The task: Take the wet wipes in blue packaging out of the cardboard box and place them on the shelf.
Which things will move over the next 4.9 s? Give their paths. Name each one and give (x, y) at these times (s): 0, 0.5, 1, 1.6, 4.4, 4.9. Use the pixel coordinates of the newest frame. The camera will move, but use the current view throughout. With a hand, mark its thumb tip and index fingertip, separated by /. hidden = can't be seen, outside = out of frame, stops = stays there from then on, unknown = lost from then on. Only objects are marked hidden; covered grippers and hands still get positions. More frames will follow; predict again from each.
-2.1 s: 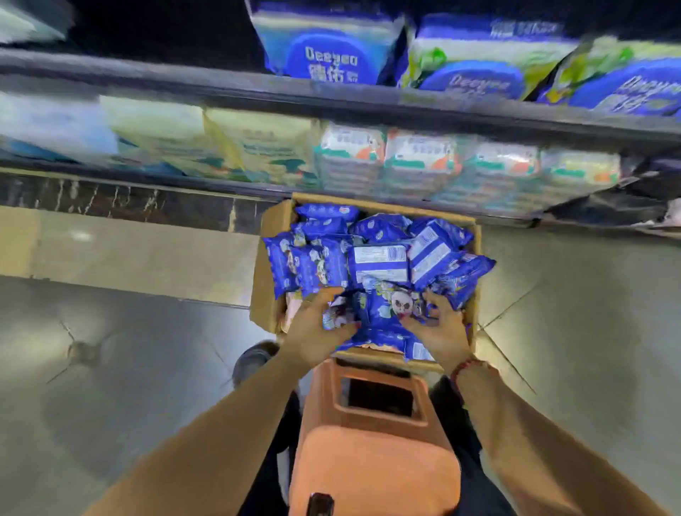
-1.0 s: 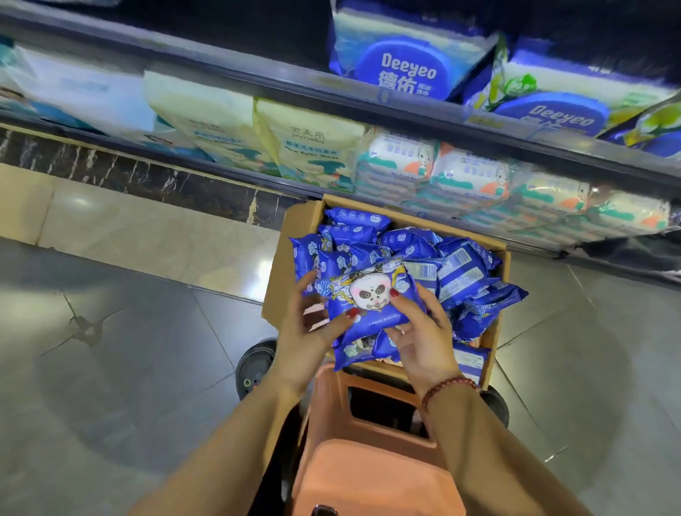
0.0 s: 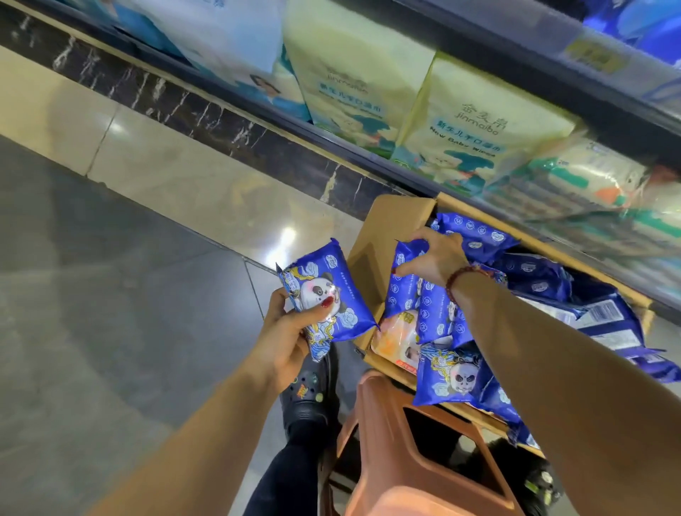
blue panda wet wipes pack: (323, 297) (336, 279) (601, 295) hidden hidden hidden
blue panda wet wipes pack: (405, 275) (442, 245) hidden hidden hidden hidden
left hand: (332, 307)/(317, 286) (352, 299)/(325, 264) unknown
right hand: (395, 270)/(409, 241) (438, 228)/(455, 217) unknown

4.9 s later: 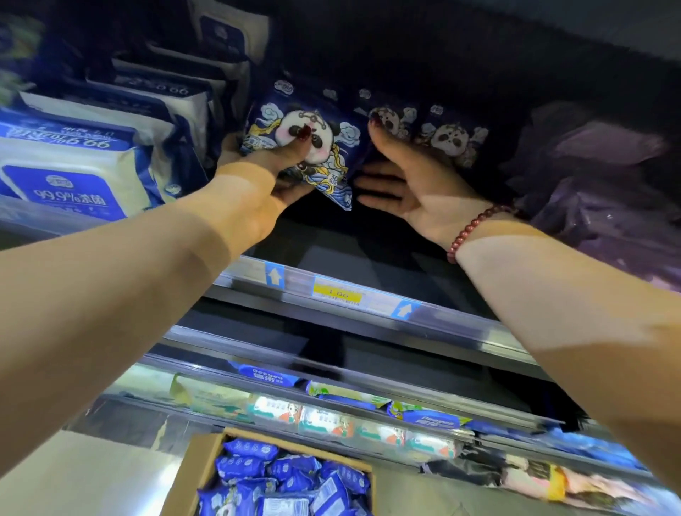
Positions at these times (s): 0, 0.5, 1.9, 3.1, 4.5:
blue panda wet wipes pack: hidden (318, 123) (297, 105) hidden hidden
right hand: (360, 136)/(356, 146) (334, 129)/(340, 122) (316, 132)/(338, 93) outside outside

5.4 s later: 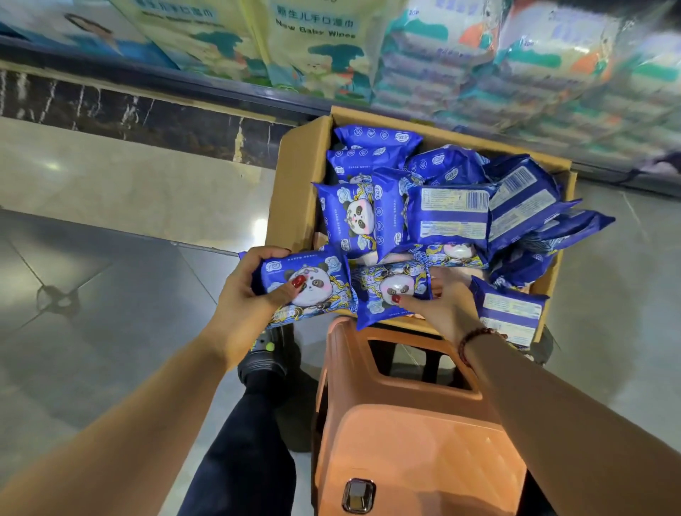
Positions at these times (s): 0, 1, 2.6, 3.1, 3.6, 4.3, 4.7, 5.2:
blue panda wet wipes pack: (305, 285) (305, 155) hidden hidden hidden hidden hidden hidden
blue panda wet wipes pack: (392, 290) (547, 181) hidden hidden hidden hidden hidden hidden
left hand: (300, 283)/(290, 257) (280, 163)/(236, 87) unknown
right hand: (392, 299)/(423, 272) (556, 211)/(562, 161) unknown

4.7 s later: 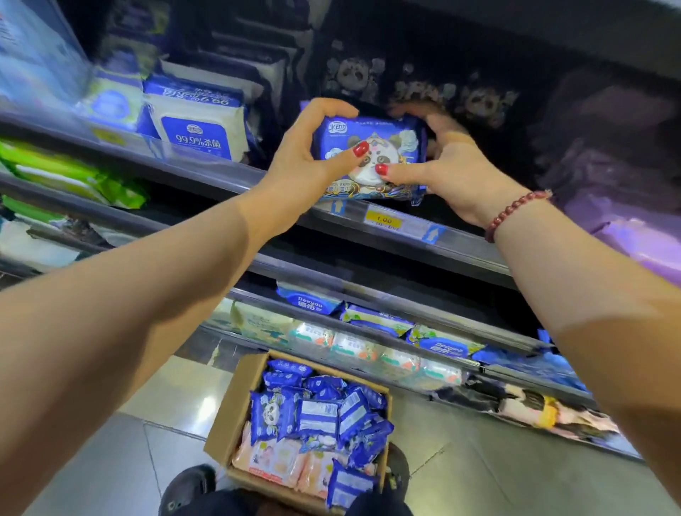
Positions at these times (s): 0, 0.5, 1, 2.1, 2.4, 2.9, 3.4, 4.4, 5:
blue panda wet wipes pack: (369, 159) (495, 130) (487, 114) stops
blue panda wet wipes pack: (273, 413) (273, 413) (273, 413) (273, 413) (273, 413) (273, 413) (265, 412) (237, 412) (242, 427)
left hand: (367, 151)/(358, 117) (360, 183)/(334, 201) (355, 182)/(326, 197) (304, 244)/(307, 204) (267, 325)/(272, 286) (249, 409)/(245, 384) (225, 432)/(220, 408) (231, 422)/(221, 390) (242, 430)/(233, 411)
right hand: (381, 179)/(391, 123) (483, 140)/(526, 106) (482, 121)/(513, 92) (398, 236)/(428, 192) (333, 346)/(356, 310) (297, 412)/(307, 384) (258, 423)/(261, 387) (241, 402)/(242, 405) (305, 413)/(330, 429)

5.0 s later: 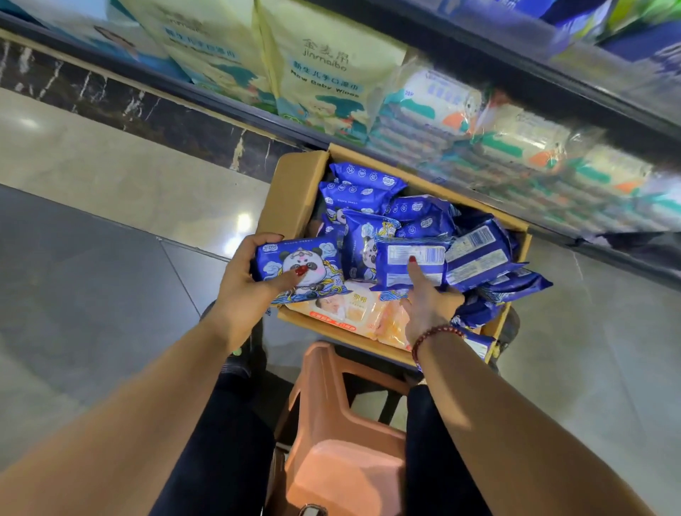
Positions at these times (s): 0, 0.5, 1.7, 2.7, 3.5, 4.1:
right hand: (403, 253)/(436, 276) (379, 252)/(442, 254) unknown

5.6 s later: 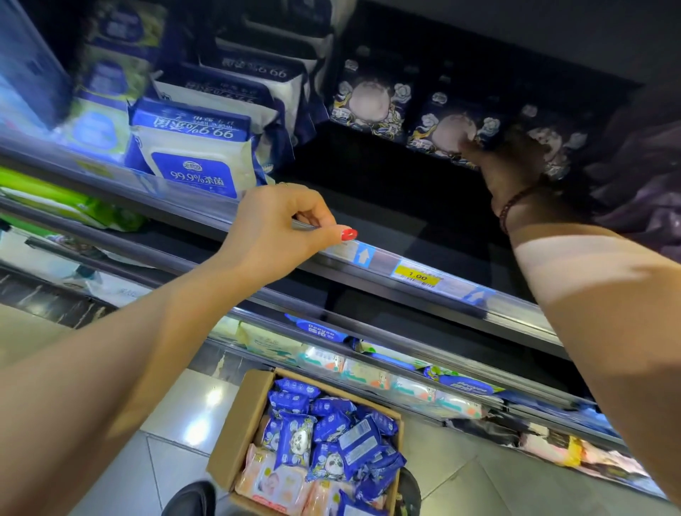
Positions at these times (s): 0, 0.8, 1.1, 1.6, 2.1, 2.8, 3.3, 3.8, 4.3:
blue panda wet wipes pack: (454, 130) (463, 148) (463, 148) hidden hidden hidden hidden hidden hidden
blue panda wet wipes pack: (296, 439) (296, 439) (296, 439) (296, 439) (296, 434) (276, 450) (259, 457) (257, 457) (248, 448)
blue panda wet wipes pack: (329, 463) (329, 463) (329, 463) (329, 463) (329, 463) (329, 463) (330, 462) (321, 458) (305, 462)
left hand: (349, 229)/(333, 235) (336, 287)/(343, 238) (303, 390)/(306, 328) (257, 439)/(253, 407) (250, 467)/(249, 445) (274, 475)/(273, 440) (260, 470)/(255, 444) (257, 467)/(251, 442) (248, 463)/(233, 441)
right hand: (454, 131)/(479, 128) (473, 278)/(507, 229) (393, 420)/(415, 371) (306, 453)/(321, 428) (279, 440)/(313, 433) (280, 466)/(281, 464) (322, 457)/(353, 475) (320, 446)/(337, 465) (305, 452)/(326, 451)

